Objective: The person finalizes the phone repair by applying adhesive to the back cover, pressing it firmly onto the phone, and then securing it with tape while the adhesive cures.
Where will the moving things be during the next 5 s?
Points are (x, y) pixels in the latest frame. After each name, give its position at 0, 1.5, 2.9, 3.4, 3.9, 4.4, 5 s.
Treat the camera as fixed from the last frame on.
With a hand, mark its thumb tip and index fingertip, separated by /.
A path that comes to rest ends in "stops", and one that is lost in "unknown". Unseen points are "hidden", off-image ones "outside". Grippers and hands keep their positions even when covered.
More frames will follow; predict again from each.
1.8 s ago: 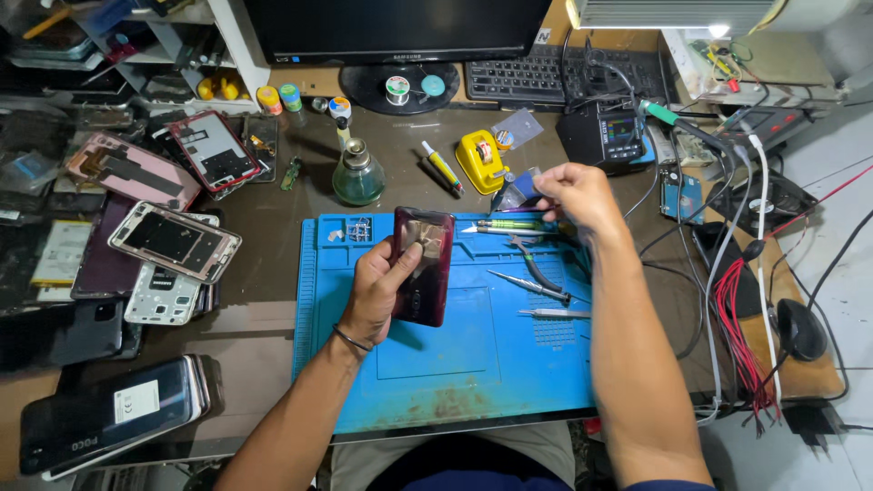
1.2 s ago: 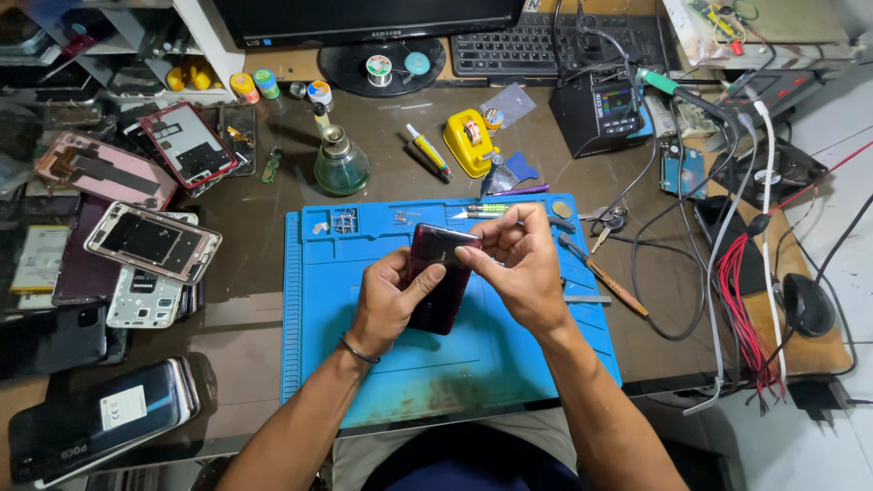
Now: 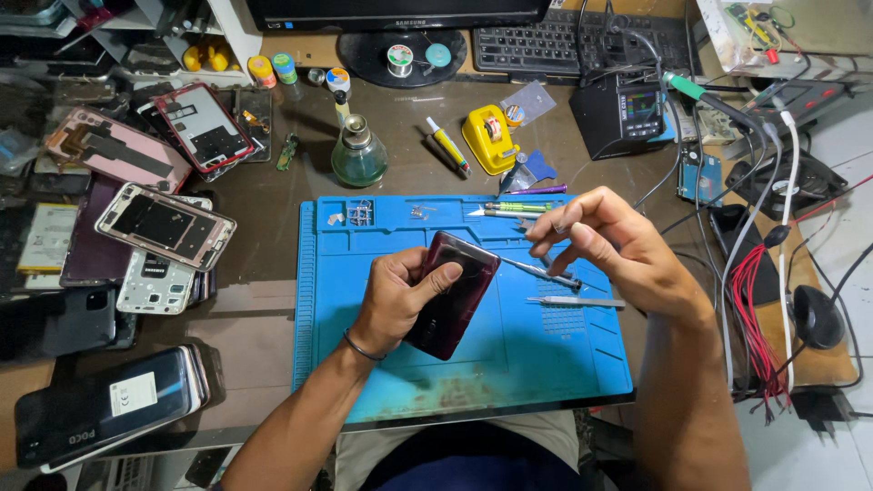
dark red smartphone: (449, 295) (461, 315) (469, 309) (469, 305) (474, 297) (389, 231) (370, 229)
left hand: (469, 262)/(455, 282) (477, 299)/(462, 303) (483, 298)/(471, 300) (484, 294)/(473, 298) (456, 299)/(473, 268) (411, 237)/(406, 215) (399, 227)/(388, 205)
right hand: (577, 229)/(564, 230) (505, 283)/(515, 282) (500, 292)/(537, 253) (498, 289)/(502, 268) (518, 266)/(511, 254) (511, 240)/(497, 226) (499, 153)/(504, 151)

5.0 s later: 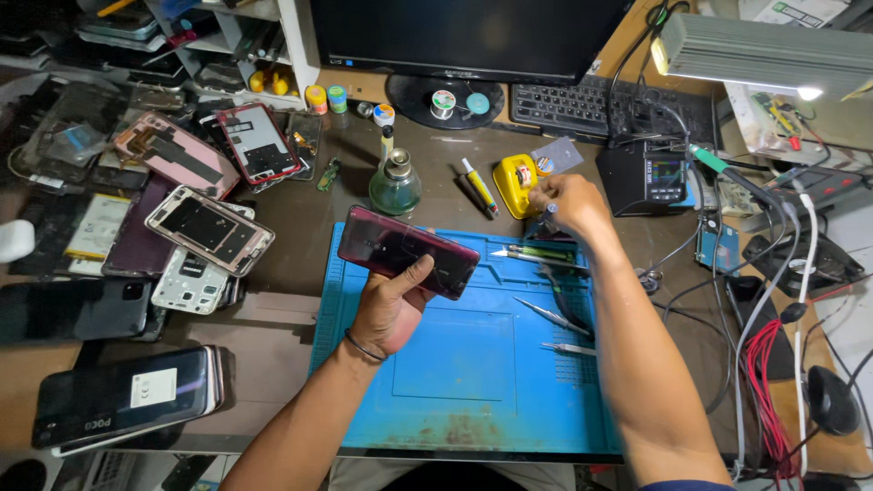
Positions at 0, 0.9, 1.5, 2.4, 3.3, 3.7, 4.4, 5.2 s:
dark red smartphone: (408, 254) (399, 255) (406, 263) (407, 264) (414, 267) (412, 267) (413, 265) (420, 269)
left hand: (435, 255)/(427, 233) (410, 255)/(408, 238) (431, 271)/(431, 246) (432, 273)/(435, 247) (437, 278)/(441, 253) (438, 278)/(437, 254) (437, 277)/(437, 253) (442, 287)/(444, 262)
right hand: (530, 197)/(534, 196) (545, 206)/(547, 212) (541, 213)/(547, 218) (537, 212)/(543, 215) (548, 206)/(545, 207) (550, 213)/(548, 212) (543, 204)/(545, 214) (566, 239)/(587, 217)

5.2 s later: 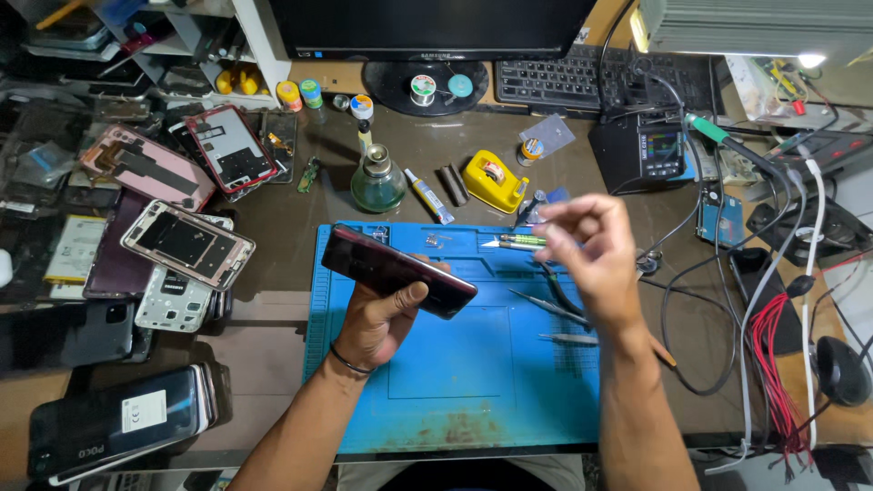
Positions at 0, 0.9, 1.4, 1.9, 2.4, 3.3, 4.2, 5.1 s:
dark red smartphone: (398, 271) (395, 284) (401, 275) (414, 267) (423, 269) (422, 268) (410, 270) (415, 291)
left hand: (423, 288)/(424, 262) (427, 292)/(422, 275) (447, 301)/(436, 278) (452, 305)/(435, 270) (465, 311)/(440, 262) (462, 317)/(439, 269) (456, 304)/(441, 271) (405, 269)/(415, 252)
right hand: (549, 229)/(571, 204) (464, 301)/(515, 292) (464, 302)/(516, 295) (498, 319)/(508, 298) (480, 319)/(483, 310) (477, 311)/(485, 309) (469, 310)/(470, 301) (467, 343)/(466, 334)

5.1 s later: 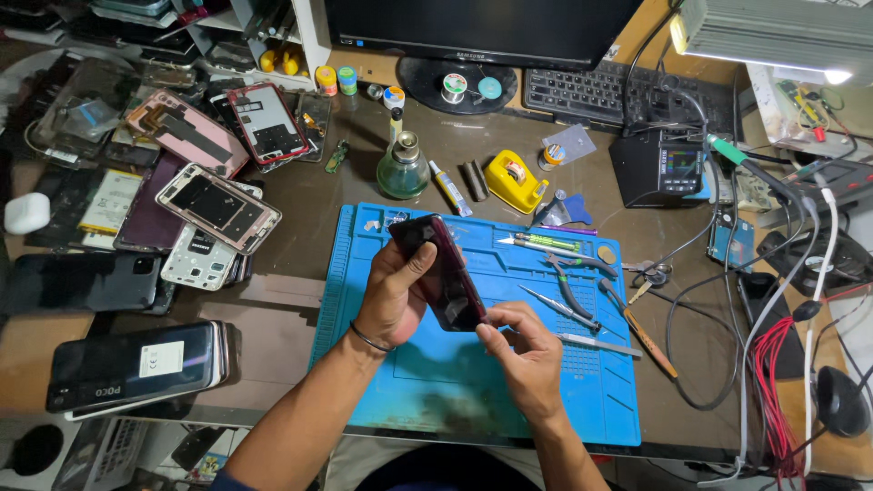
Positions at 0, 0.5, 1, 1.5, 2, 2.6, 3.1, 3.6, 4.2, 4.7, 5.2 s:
dark red smartphone: (438, 273) (443, 281) (434, 282) (438, 283) (445, 285) (447, 286) (452, 293) (455, 304) (464, 314) (461, 312) (456, 315)
left hand: (432, 248)/(442, 235) (442, 250)/(442, 242) (440, 249)/(439, 241) (450, 250)/(442, 244) (447, 255)/(446, 243) (443, 260)/(445, 250) (455, 259)/(450, 253) (461, 266)/(460, 262) (482, 283)/(481, 272) (493, 288)/(480, 273) (485, 284)/(472, 277)
right hand: (482, 329)/(482, 320) (562, 200)/(557, 207) (530, 193)/(530, 192) (543, 176)/(546, 192) (560, 190)/(560, 196) (545, 205)/(543, 213) (547, 204)/(538, 214) (604, 194)/(599, 198) (508, 283)/(513, 285) (507, 285)/(510, 287) (504, 292)/(505, 299)

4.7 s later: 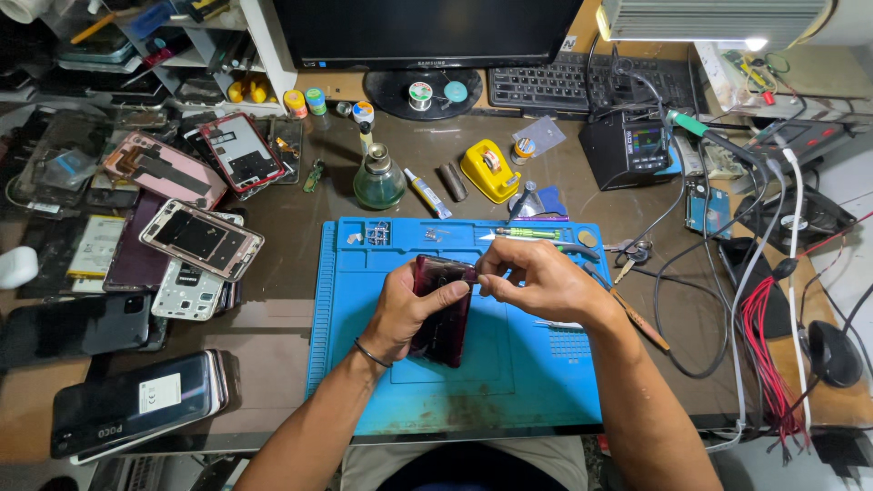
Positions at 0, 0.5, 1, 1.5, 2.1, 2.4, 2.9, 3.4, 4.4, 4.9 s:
dark red smartphone: (442, 311) (438, 314) (443, 339) (430, 307) (418, 290) (424, 290) (422, 283) (442, 291) (408, 259) (403, 255)
left hand: (470, 284)/(458, 271) (461, 280)/(449, 276) (461, 306)/(457, 307) (445, 269)/(437, 268) (396, 243)/(404, 260) (411, 241)/(411, 252) (406, 240)/(403, 242) (428, 257)/(431, 246) (438, 262)/(436, 243) (430, 263)/(418, 230)
right hand: (482, 279)/(486, 281) (479, 286)/(482, 292) (469, 302)/(468, 290) (462, 295)/(447, 263) (485, 312)/(452, 325) (490, 279)/(467, 281) (465, 287)/(467, 300) (493, 269)/(476, 264) (452, 304)/(452, 296) (534, 177)/(530, 169)

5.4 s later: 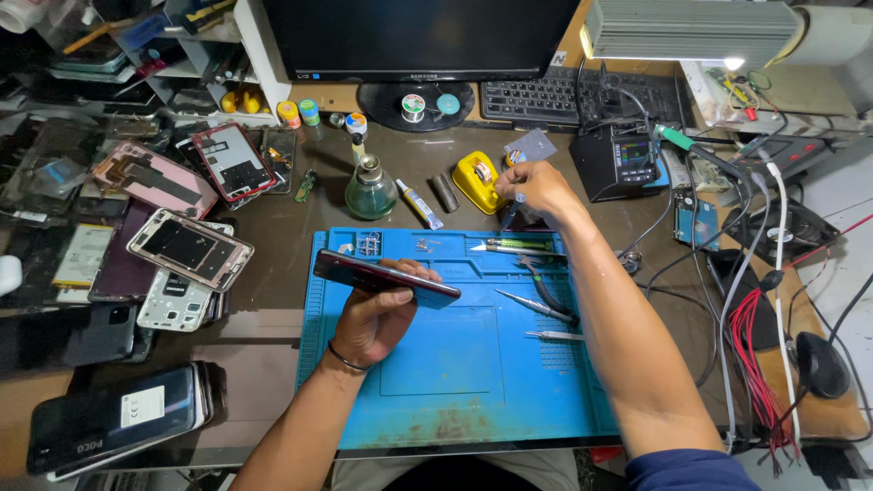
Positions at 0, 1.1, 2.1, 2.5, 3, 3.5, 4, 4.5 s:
dark red smartphone: (387, 278) (383, 276) (385, 276) (387, 275) (387, 275) (386, 268) (399, 254) (431, 267)
left hand: (413, 296)/(409, 273) (414, 293)/(413, 275) (415, 292)/(411, 270) (416, 291)/(415, 271) (416, 291)/(416, 268) (415, 286)/(410, 257) (411, 269)/(400, 238) (442, 283)/(414, 219)
right hand: (496, 190)/(497, 187) (502, 193)/(504, 200) (503, 199)/(508, 199) (502, 204)/(508, 208) (502, 202)/(502, 208) (523, 194)/(522, 194) (477, 299)/(474, 304) (472, 319)/(475, 327)

